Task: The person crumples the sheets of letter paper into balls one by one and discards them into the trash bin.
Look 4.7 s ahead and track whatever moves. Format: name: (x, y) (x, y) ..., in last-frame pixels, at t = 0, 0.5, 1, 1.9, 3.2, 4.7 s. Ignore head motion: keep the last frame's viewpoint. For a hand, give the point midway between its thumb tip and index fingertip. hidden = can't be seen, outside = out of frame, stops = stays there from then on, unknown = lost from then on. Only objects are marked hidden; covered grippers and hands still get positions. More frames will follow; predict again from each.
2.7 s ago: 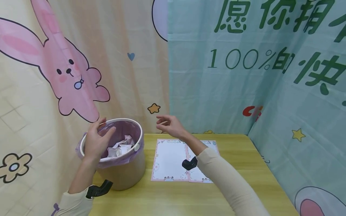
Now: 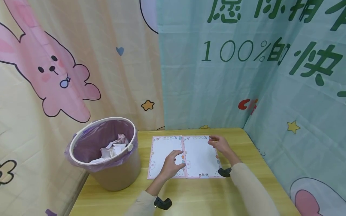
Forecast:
white letter paper with pink decorated border: (202, 156) (202, 156) (201, 155) (200, 153) (202, 145) (195, 145)
left hand: (184, 158) (188, 169) (189, 175) (188, 175) (184, 164) (172, 163)
right hand: (208, 140) (213, 149) (214, 156) (214, 156) (216, 152) (213, 140)

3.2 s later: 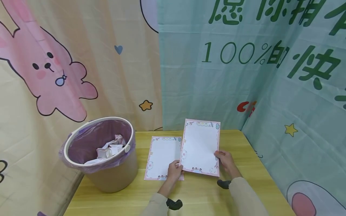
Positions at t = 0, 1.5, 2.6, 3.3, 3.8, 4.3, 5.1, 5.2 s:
white letter paper with pink decorated border: (201, 147) (194, 147) (188, 145) (183, 154) (180, 156) stops
left hand: (181, 165) (170, 165) (159, 159) (157, 155) (159, 150) (162, 148) (172, 150) (173, 150)
right hand: (214, 153) (212, 142) (208, 140) (201, 145) (196, 151) (189, 157) (181, 161) (180, 161)

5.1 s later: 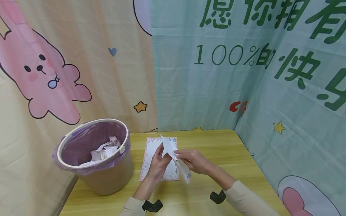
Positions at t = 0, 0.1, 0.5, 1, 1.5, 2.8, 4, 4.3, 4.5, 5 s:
white letter paper with pink decorated border: (175, 157) (175, 157) (177, 158) (176, 160) (179, 163) (174, 154) (174, 156) (174, 157) (176, 157) (177, 158)
left hand: (167, 150) (168, 150) (168, 150) (170, 151) (174, 153) (168, 154) (169, 158) (169, 158) (169, 160) (173, 158)
right hand: (176, 161) (175, 160) (179, 155) (180, 155) (180, 157) (183, 154) (184, 154) (184, 154) (184, 154) (180, 155)

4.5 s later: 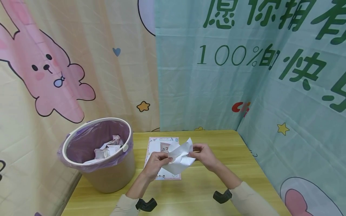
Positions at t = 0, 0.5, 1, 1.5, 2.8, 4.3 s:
white letter paper with pink decorated border: (178, 157) (179, 157) (180, 155) (180, 154) (182, 143) (176, 148)
right hand: (186, 153) (182, 154) (183, 154) (184, 153) (186, 145) (182, 151)

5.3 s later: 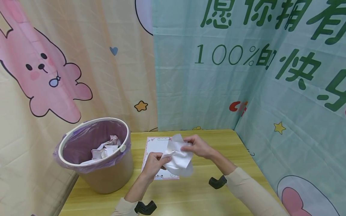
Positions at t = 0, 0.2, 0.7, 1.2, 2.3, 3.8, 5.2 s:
white letter paper with pink decorated border: (178, 157) (177, 157) (172, 157) (173, 161) (173, 162) (175, 158) (176, 154)
right hand: (178, 148) (178, 147) (179, 152) (180, 158) (179, 164) (182, 150) (183, 152)

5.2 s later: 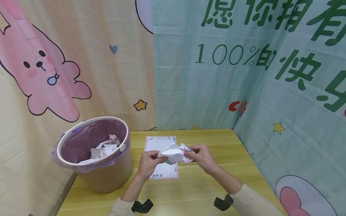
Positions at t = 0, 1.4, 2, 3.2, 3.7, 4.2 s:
left hand: (166, 157) (174, 155) (170, 155) (170, 155) (170, 154) (170, 151)
right hand: (182, 152) (181, 150) (179, 147) (175, 151) stops

